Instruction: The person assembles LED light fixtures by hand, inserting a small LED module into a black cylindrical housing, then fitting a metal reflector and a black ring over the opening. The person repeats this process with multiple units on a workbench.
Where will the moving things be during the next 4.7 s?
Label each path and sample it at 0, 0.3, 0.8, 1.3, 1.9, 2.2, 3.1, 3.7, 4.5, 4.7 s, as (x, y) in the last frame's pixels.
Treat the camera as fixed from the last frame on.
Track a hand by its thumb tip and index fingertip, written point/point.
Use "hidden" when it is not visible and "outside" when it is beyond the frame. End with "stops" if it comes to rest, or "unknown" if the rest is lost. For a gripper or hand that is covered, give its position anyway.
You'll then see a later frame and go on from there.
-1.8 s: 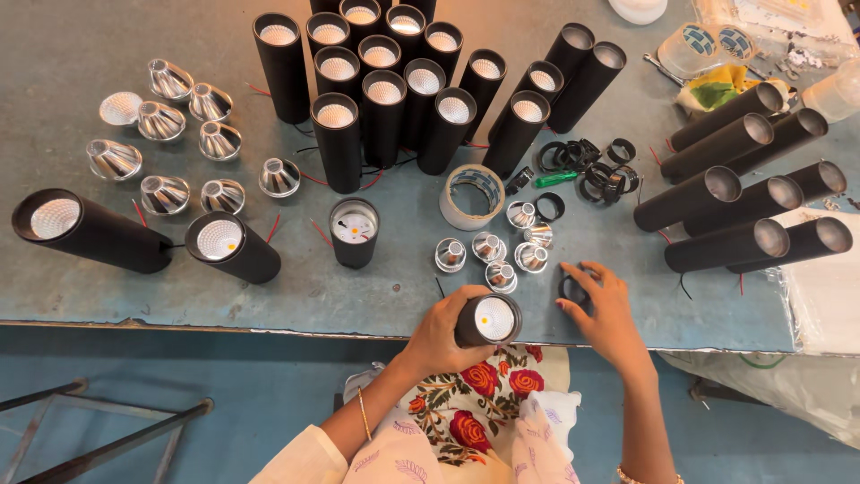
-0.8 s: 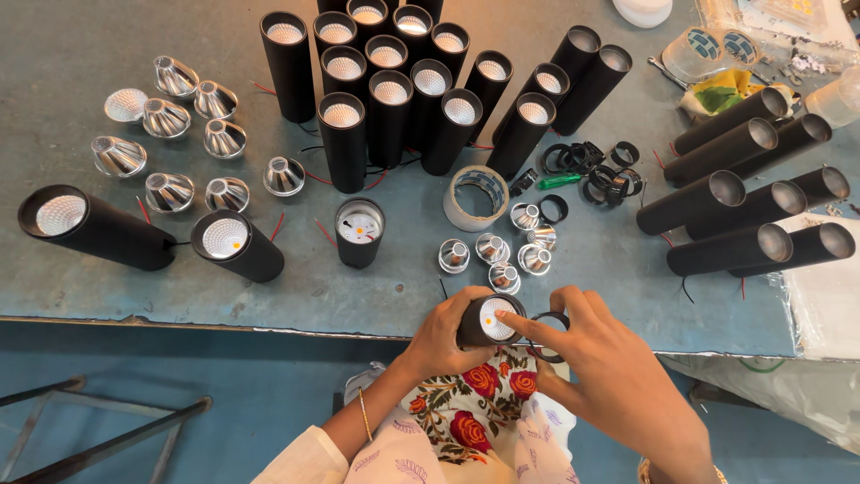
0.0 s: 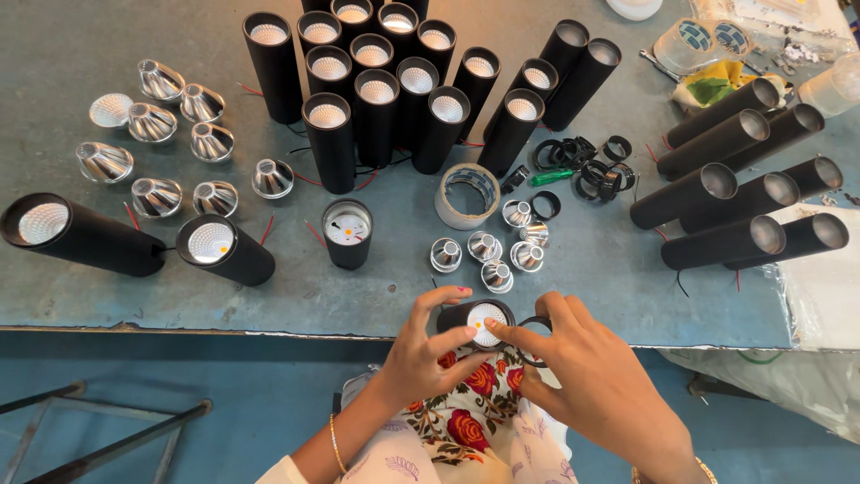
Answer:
black plastic ring: (536, 342) (536, 342) (536, 346) (494, 325) (489, 326) stops
left hand: (490, 360)/(469, 325) (493, 362)/(482, 329) (496, 358)/(464, 296) (490, 356)/(456, 301) (491, 358)/(455, 307) (490, 360)/(456, 307) (486, 357)/(454, 313) (468, 358)/(470, 320) (477, 359)/(476, 316) (478, 357)/(475, 315)
right hand: (519, 381)/(485, 318) (524, 382)/(487, 320) (521, 385)/(487, 318) (488, 358)/(478, 282) (479, 360)/(483, 291) (481, 361)/(483, 290) (480, 361)/(480, 290) (485, 367)/(481, 301) (495, 360)/(478, 293) (494, 357)/(479, 293)

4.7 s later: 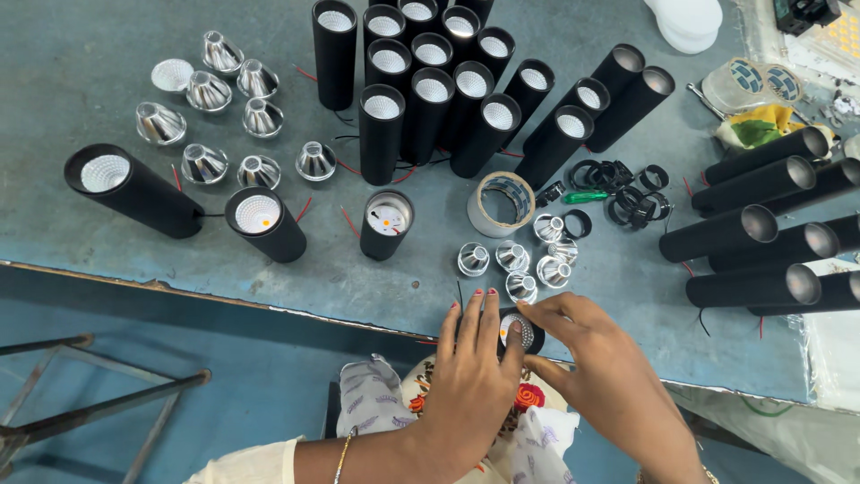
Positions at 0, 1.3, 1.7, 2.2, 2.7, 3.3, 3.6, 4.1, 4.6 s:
black cylindrical light housing: (515, 333) (499, 336) (502, 339) (501, 348) (491, 334) (491, 328) (489, 336) (486, 329) (266, 12)
black plastic ring: (519, 333) (512, 332) (516, 334) (514, 338) (512, 329) (513, 332) (511, 343) (508, 330) outside
left hand: (506, 363)/(510, 320) (499, 345)/(494, 293) (509, 340)/(521, 304) (511, 319)/(528, 315) (508, 314)/(516, 296) (505, 342)/(501, 293) (497, 342)/(486, 313) (523, 392)/(511, 303) (303, 75)/(233, 11)
right hand: (526, 365)/(519, 299) (531, 335)/(517, 307) (537, 340)/(534, 314) (535, 337)/(533, 317) (529, 329)/(530, 318) (538, 335)/(536, 326) (532, 347)/(529, 351) (527, 326)/(517, 335) (571, 292)/(551, 302)

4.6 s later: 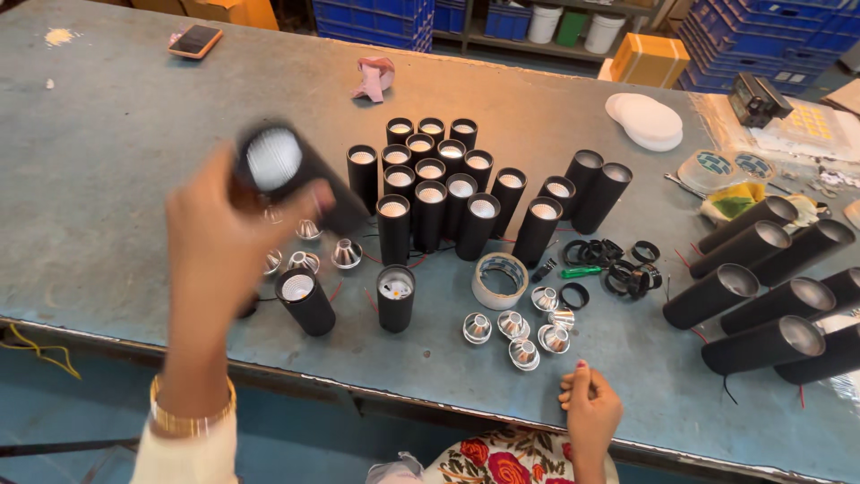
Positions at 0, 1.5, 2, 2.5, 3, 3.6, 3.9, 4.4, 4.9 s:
black cylindrical light housing: (304, 177) (345, 169) stops
black cylindrical light housing: (761, 346) (763, 331) (518, 392) (498, 405) (502, 396) (502, 393) (502, 394) (509, 398) (509, 399)
small silver cone reflector: (524, 354) (524, 354) (524, 354) (542, 360) (549, 360) (522, 379) (520, 381) stops
right hand: (581, 364)/(566, 377) (742, 317)/(802, 324) (518, 424)/(537, 374) (523, 367)/(544, 339) (529, 364)/(537, 337) (522, 407)/(539, 361) (515, 408)/(521, 355) (521, 408)/(520, 361) (521, 405)/(520, 367)

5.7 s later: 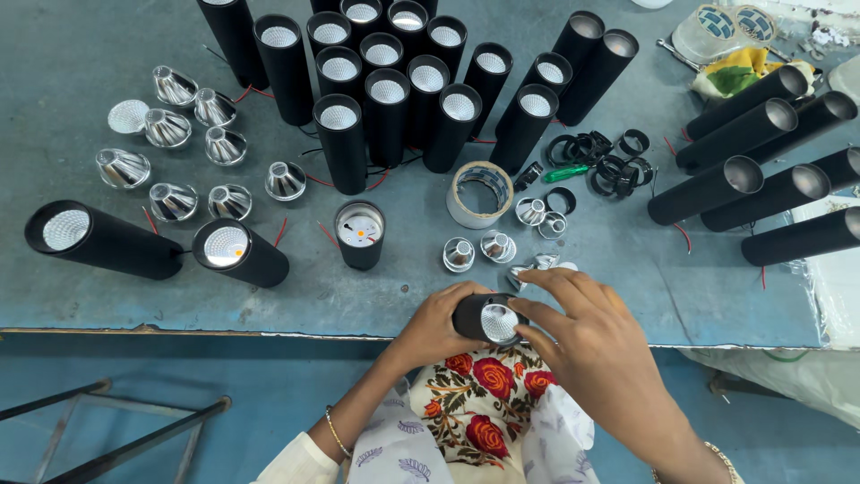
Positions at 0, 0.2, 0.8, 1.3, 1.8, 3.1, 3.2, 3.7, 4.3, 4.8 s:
right hand: (519, 334)/(514, 303) (510, 325)/(514, 304) (528, 331)/(516, 301) (524, 325)/(521, 303) (506, 341)/(506, 300) (499, 343)/(503, 302) (497, 342)/(504, 302) (507, 338)/(503, 301) stops

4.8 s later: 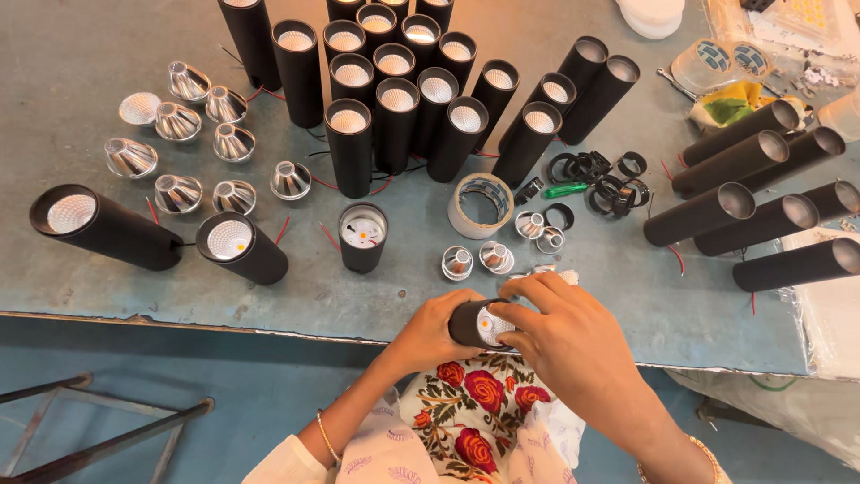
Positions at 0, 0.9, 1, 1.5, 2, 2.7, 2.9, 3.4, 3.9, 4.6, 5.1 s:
small silver cone reflector: (494, 324) (491, 325) (489, 324) (481, 315) (488, 327) (484, 304) (485, 308) (490, 328) (488, 328) (487, 324) (484, 321)
black plastic ring: (558, 218) (558, 218) (558, 218) (558, 218) (558, 218) (555, 215) (564, 215) (493, 316) (488, 316) (487, 314) (483, 311)
left hand: (481, 354)/(485, 310) (478, 355)/(480, 310) (478, 353)/(481, 309) (473, 318)/(495, 285) (485, 318)/(498, 300) (485, 345)/(479, 287) (482, 349)/(478, 292) (473, 358)/(484, 303) stops
right hand: (503, 344)/(495, 309) (500, 348)/(501, 312) (511, 348)/(506, 310) (504, 324)/(494, 298) (503, 340)/(502, 287) (546, 222)/(569, 199) (556, 224)/(577, 200) (510, 355)/(482, 292) (503, 357)/(469, 294) (495, 351)/(468, 292) (497, 341)/(466, 288)

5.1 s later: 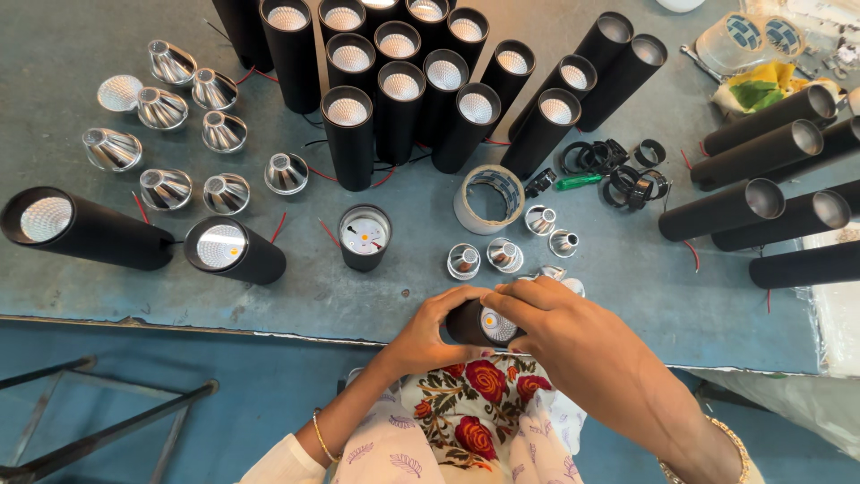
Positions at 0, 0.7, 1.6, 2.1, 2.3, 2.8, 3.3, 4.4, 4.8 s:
black cylindrical light housing: (477, 324) (479, 331) (487, 327) (505, 333) (503, 327) (504, 315) (496, 333) (501, 332) (502, 317)
small silver cone reflector: (497, 323) (496, 328) (498, 324) (506, 333) (503, 327) (504, 315) (496, 338) (504, 332) (512, 313)
black plastic ring: (501, 323) (499, 335) (504, 330) (515, 334) (513, 325) (514, 314) (505, 342) (511, 340) (516, 322)
left hand: (489, 360)/(499, 300) (495, 336)/(490, 305) (507, 334)/(504, 292) (507, 304)/(515, 310) (506, 298)/(512, 299) (504, 330)/(513, 282) (487, 351)/(472, 302) (495, 324)/(488, 304) (449, 283)/(467, 299)
right hand: (514, 353)/(482, 295) (512, 363)/(500, 304) (522, 316)/(510, 297) (529, 323)/(532, 309) (526, 318)/(527, 305) (524, 324)/(523, 295) (518, 336)/(515, 315) (524, 332)/(519, 308) (489, 338)/(524, 289)

